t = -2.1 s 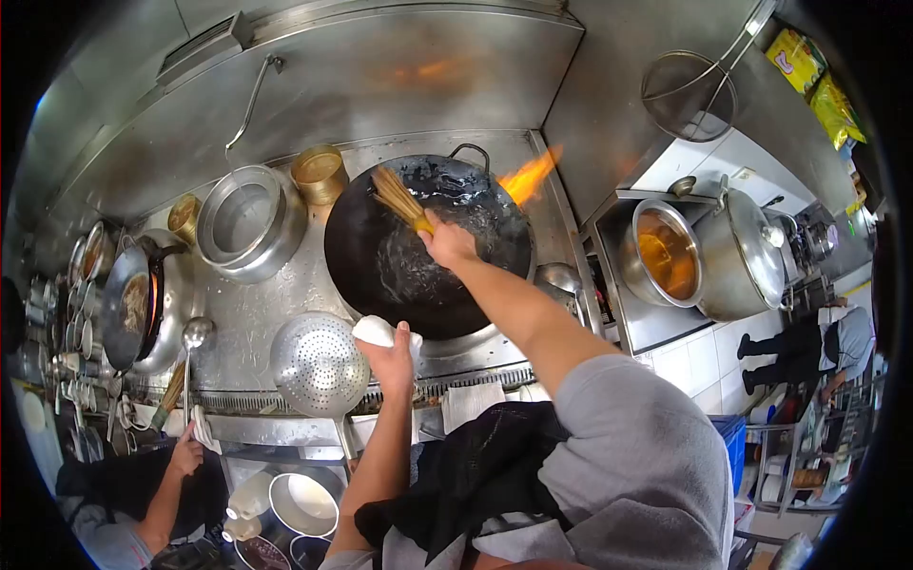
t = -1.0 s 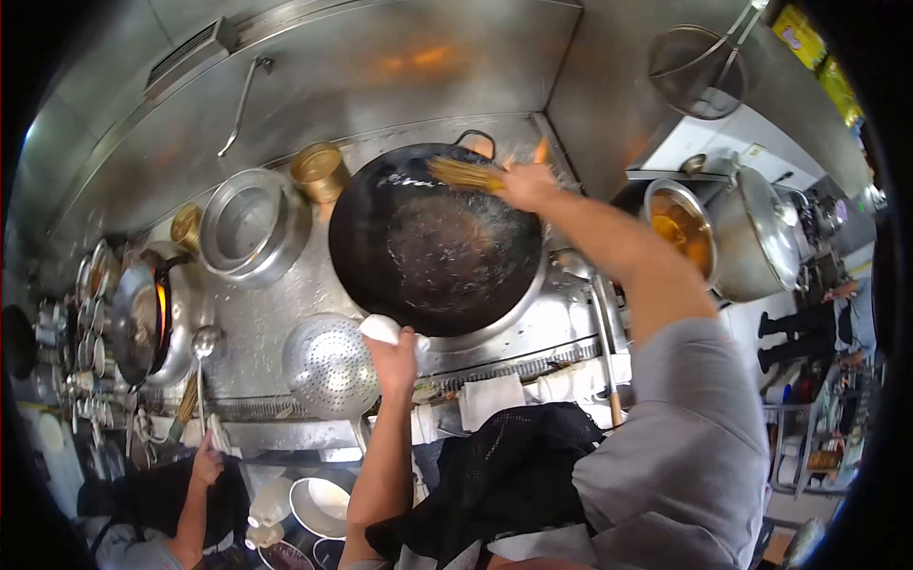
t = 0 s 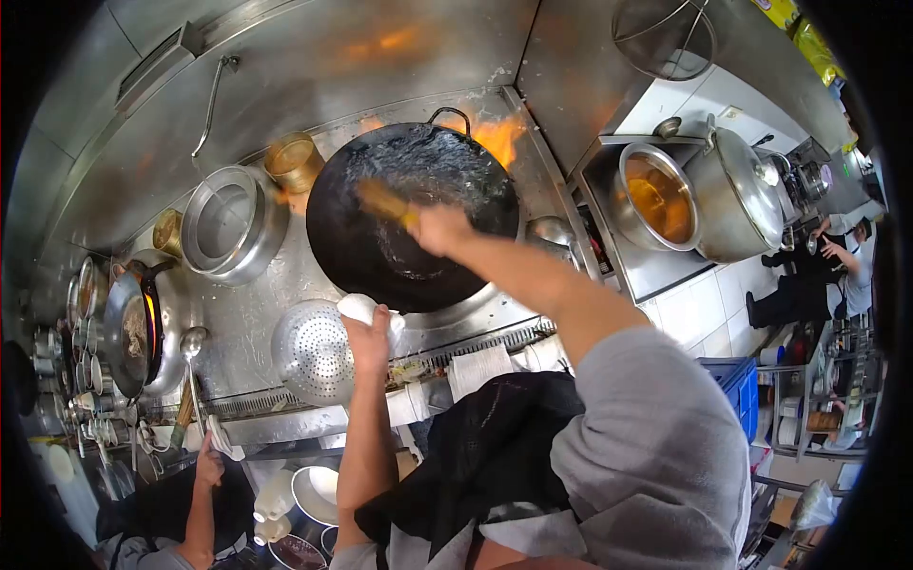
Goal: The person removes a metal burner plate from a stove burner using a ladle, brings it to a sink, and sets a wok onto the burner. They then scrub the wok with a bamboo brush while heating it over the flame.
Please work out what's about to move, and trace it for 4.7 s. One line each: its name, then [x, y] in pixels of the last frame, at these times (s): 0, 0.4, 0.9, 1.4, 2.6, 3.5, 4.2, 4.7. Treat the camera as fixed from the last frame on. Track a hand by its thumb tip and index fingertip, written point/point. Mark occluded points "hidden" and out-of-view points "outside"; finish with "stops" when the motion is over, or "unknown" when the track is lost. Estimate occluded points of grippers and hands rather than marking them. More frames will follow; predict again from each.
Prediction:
black wok: [412, 218] [412, 218] [409, 216] [408, 215] [405, 223] [447, 205] [537, 233] [403, 220]
bamboo brush with yellow handle: [389, 205] [429, 147] [466, 240] [439, 238] [530, 253] [599, 245] [579, 157] [546, 67]
small folded white cloth: [364, 309] [366, 309] [364, 306] [363, 305] [345, 318] [410, 300] [523, 355] [394, 318]
left hand: [382, 301]/[361, 297] [380, 303]/[357, 299] [379, 298]/[358, 297] [379, 303]/[356, 293] [365, 312]/[358, 301] [439, 309]/[397, 293] [515, 373]/[505, 337] [401, 311]/[380, 316]
right hand: [416, 218]/[422, 209] [457, 172]/[460, 156] [482, 242]/[482, 229] [460, 241]/[459, 225] [560, 276]/[555, 256] [608, 252]/[600, 243] [554, 256]/[538, 254] [542, 96]/[549, 87]

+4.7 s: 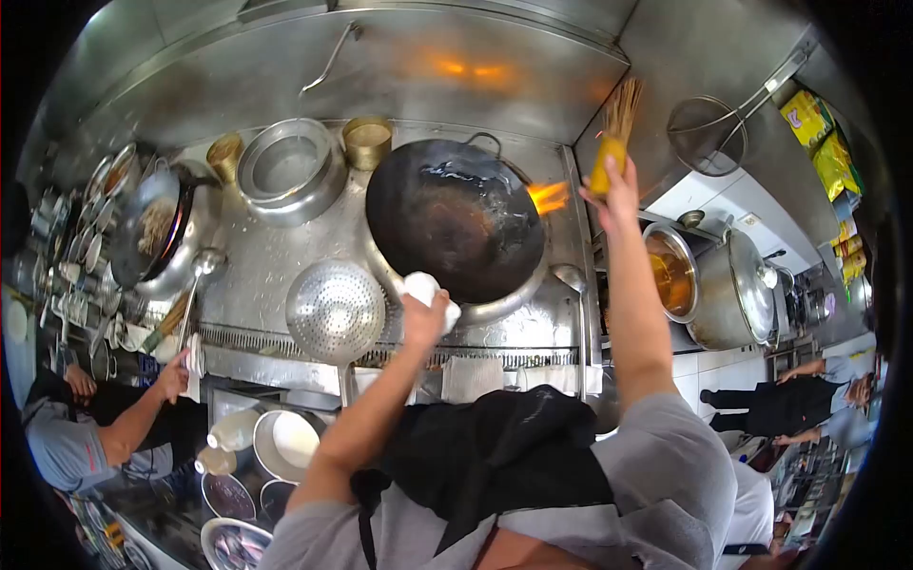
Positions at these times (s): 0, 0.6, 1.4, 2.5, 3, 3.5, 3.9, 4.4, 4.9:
black wok: [455, 221] [463, 216] [383, 193] [460, 219] [453, 221] [468, 218] stops
bamboo brush with yellow handle: [613, 135] [439, 257] [613, 274] [430, 232] [517, 155] [623, 172] [530, 355] stops
small folded white cloth: [427, 294] [442, 299] [370, 318] [449, 297] [453, 300] [411, 349] [404, 376] [391, 384] [391, 384]
left hand: [437, 288]/[413, 289] [460, 286]/[458, 291] [389, 298]/[399, 297] [457, 290]/[455, 289] [456, 290]/[452, 290] [418, 359]/[405, 331] [412, 392]/[399, 355] [444, 372]/[444, 347] [460, 390]/[463, 373]
right hand: [605, 155]/[610, 151] [473, 250]/[473, 234] [638, 304]/[633, 283] [451, 246]/[454, 230] [510, 179]/[523, 170] [615, 188]/[624, 190] [543, 371]/[541, 367] [516, 409]/[515, 409] [466, 418]/[460, 411]

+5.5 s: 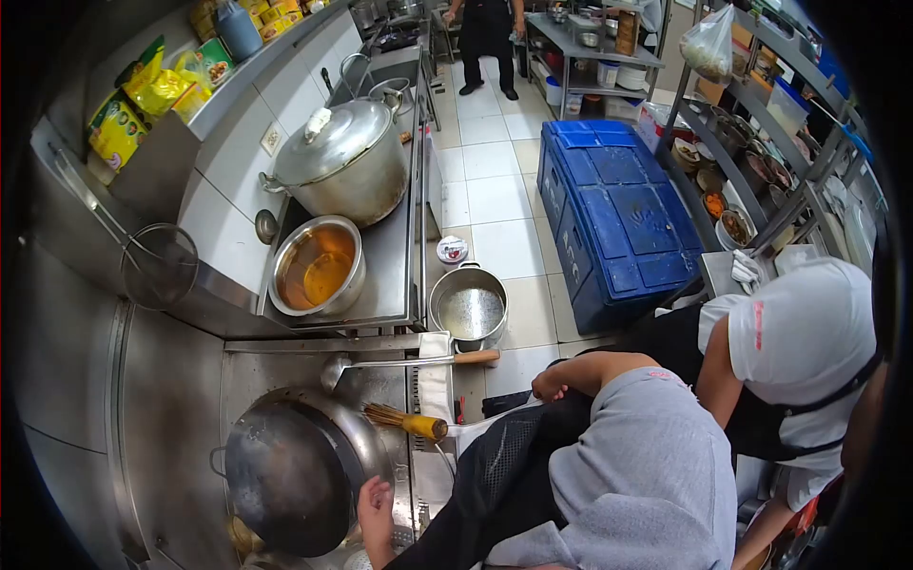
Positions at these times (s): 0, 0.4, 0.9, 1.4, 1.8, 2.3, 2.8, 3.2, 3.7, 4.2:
left hand: [390, 491]/[378, 476] [449, 457]/[440, 434] [431, 468]/[424, 458] [428, 474]/[419, 466] [440, 456]/[429, 450] [452, 474]/[443, 464] [465, 470]/[451, 464] [449, 482]/[432, 478] [439, 487]/[423, 481] [339, 530]/[326, 526]
right hand: [547, 399]/[549, 399] [446, 449]/[431, 445] [504, 413]/[492, 405] [454, 394]/[438, 386] [479, 361]/[469, 354] [533, 322]/[526, 324] [508, 320]/[495, 320] [509, 315]/[497, 318] [503, 320]/[491, 322] [508, 310]/[499, 312]

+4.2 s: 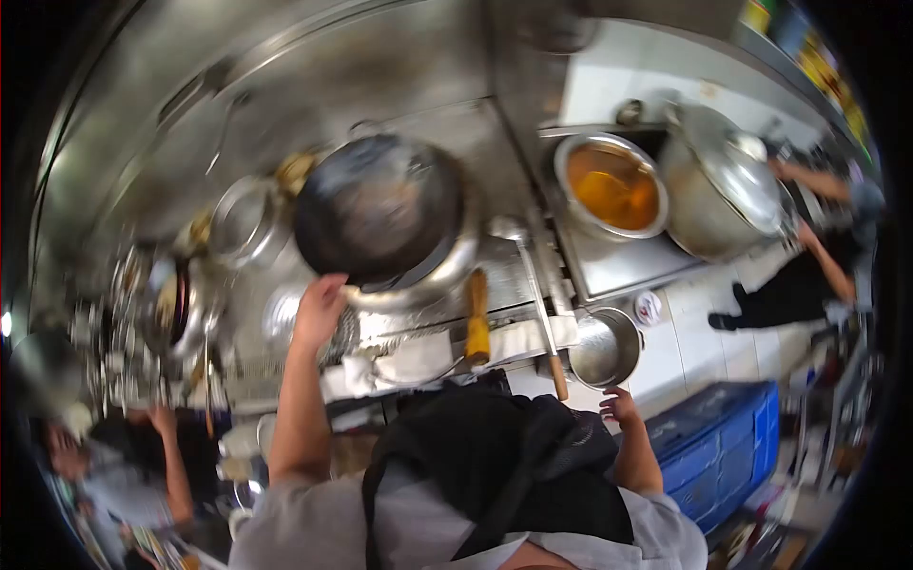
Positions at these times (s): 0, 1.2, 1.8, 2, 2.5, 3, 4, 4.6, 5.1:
bamboo brush with yellow handle: [478, 316] [407, 112] [420, 162] [436, 91] [434, 129] [369, 251] [499, 318] stops
left hand: [343, 293]/[342, 277] [385, 278]/[380, 275] [384, 283]/[383, 280] [382, 281]/[383, 277] [386, 282]/[389, 277] [393, 284]/[394, 274] [395, 287]/[401, 277] [392, 307]/[400, 289] [392, 307]/[401, 290]
right hand: [606, 399]/[603, 389] [375, 148]/[396, 129] [419, 177]/[433, 159] [420, 122]/[445, 99] [432, 147]/[444, 124] [376, 247]/[381, 239] [515, 361]/[522, 359] [510, 373]/[507, 371] [470, 395]/[467, 386]

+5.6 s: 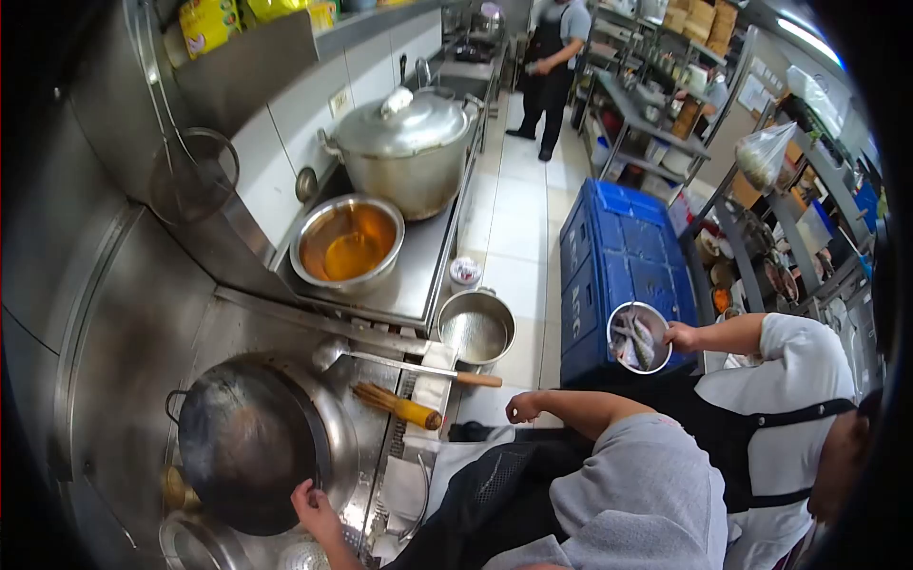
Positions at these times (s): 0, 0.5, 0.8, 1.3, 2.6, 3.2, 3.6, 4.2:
left hand: [320, 493]/[310, 481] [315, 478]/[306, 467] [301, 483]/[293, 472] [343, 536]/[338, 528] [323, 484]/[317, 473] [577, 445]/[590, 419] [645, 413]/[650, 392] [782, 421]/[791, 425]
right hand: [517, 423]/[513, 421] [502, 254]/[518, 224] [415, 366]/[390, 356] [353, 441]/[316, 421] [653, 380]/[631, 330] [818, 374]/[820, 355] [849, 389]/[850, 381] [843, 398]/[845, 394]

